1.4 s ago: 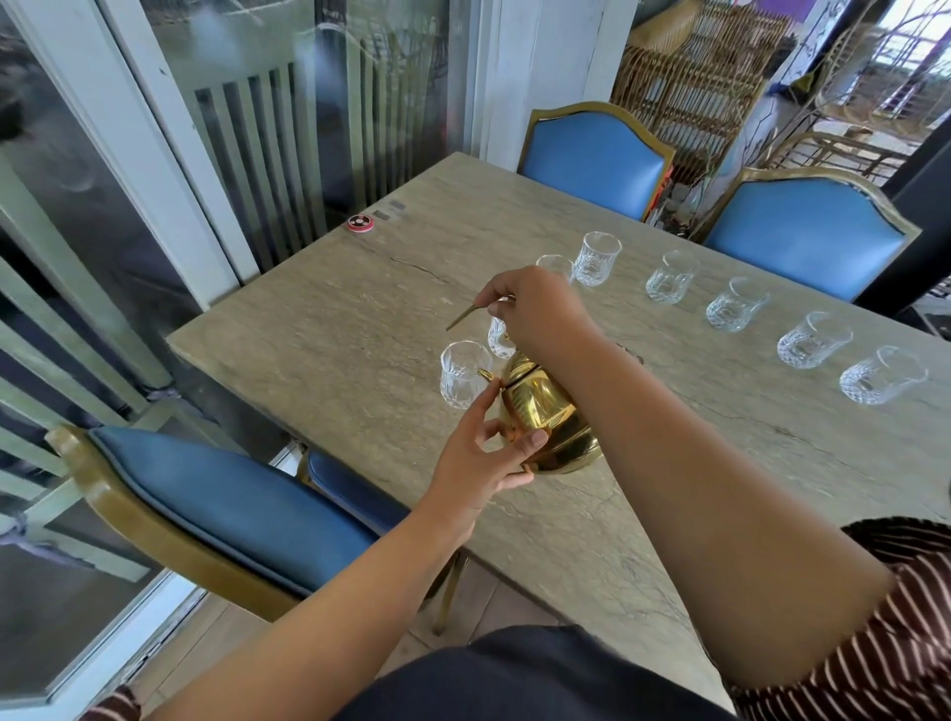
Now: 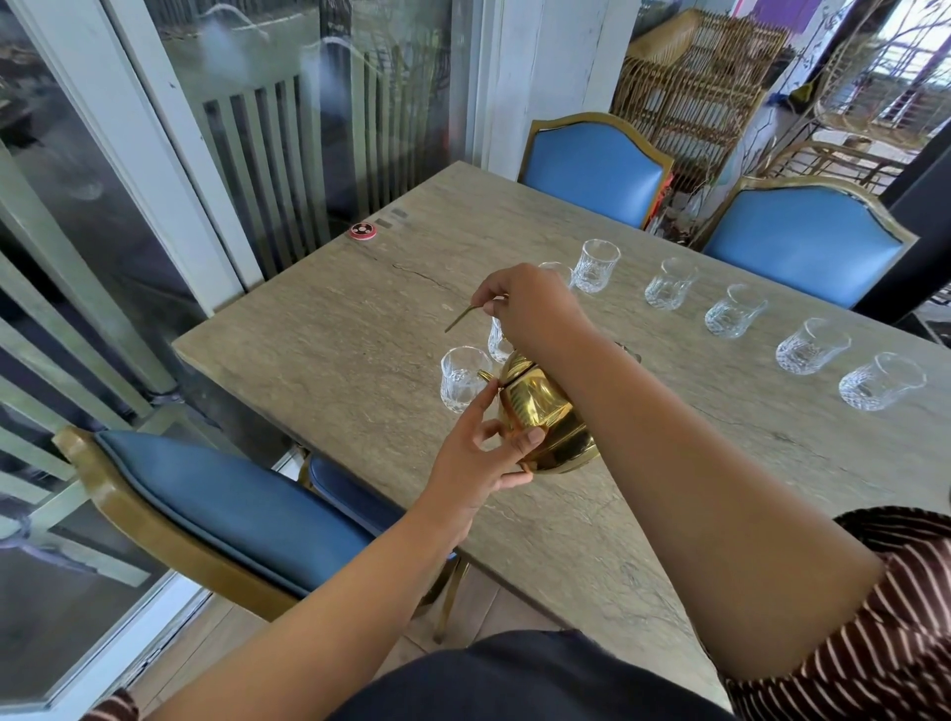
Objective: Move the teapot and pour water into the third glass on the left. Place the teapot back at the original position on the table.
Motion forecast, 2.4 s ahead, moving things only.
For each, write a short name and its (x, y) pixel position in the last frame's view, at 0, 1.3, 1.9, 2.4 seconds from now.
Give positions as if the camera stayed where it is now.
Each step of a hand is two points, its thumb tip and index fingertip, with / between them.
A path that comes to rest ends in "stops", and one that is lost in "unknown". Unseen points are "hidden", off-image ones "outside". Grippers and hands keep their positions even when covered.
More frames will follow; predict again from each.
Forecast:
gold metal teapot: (547, 416) (625, 466) (744, 416) (735, 415)
left hand: (545, 437)/(503, 378) (584, 496)/(588, 405) (717, 421)/(710, 412) (720, 426)/(704, 415)
right hand: (493, 297)/(477, 297) (667, 392)/(667, 398) (779, 368)/(794, 382) (759, 379)/(775, 392)

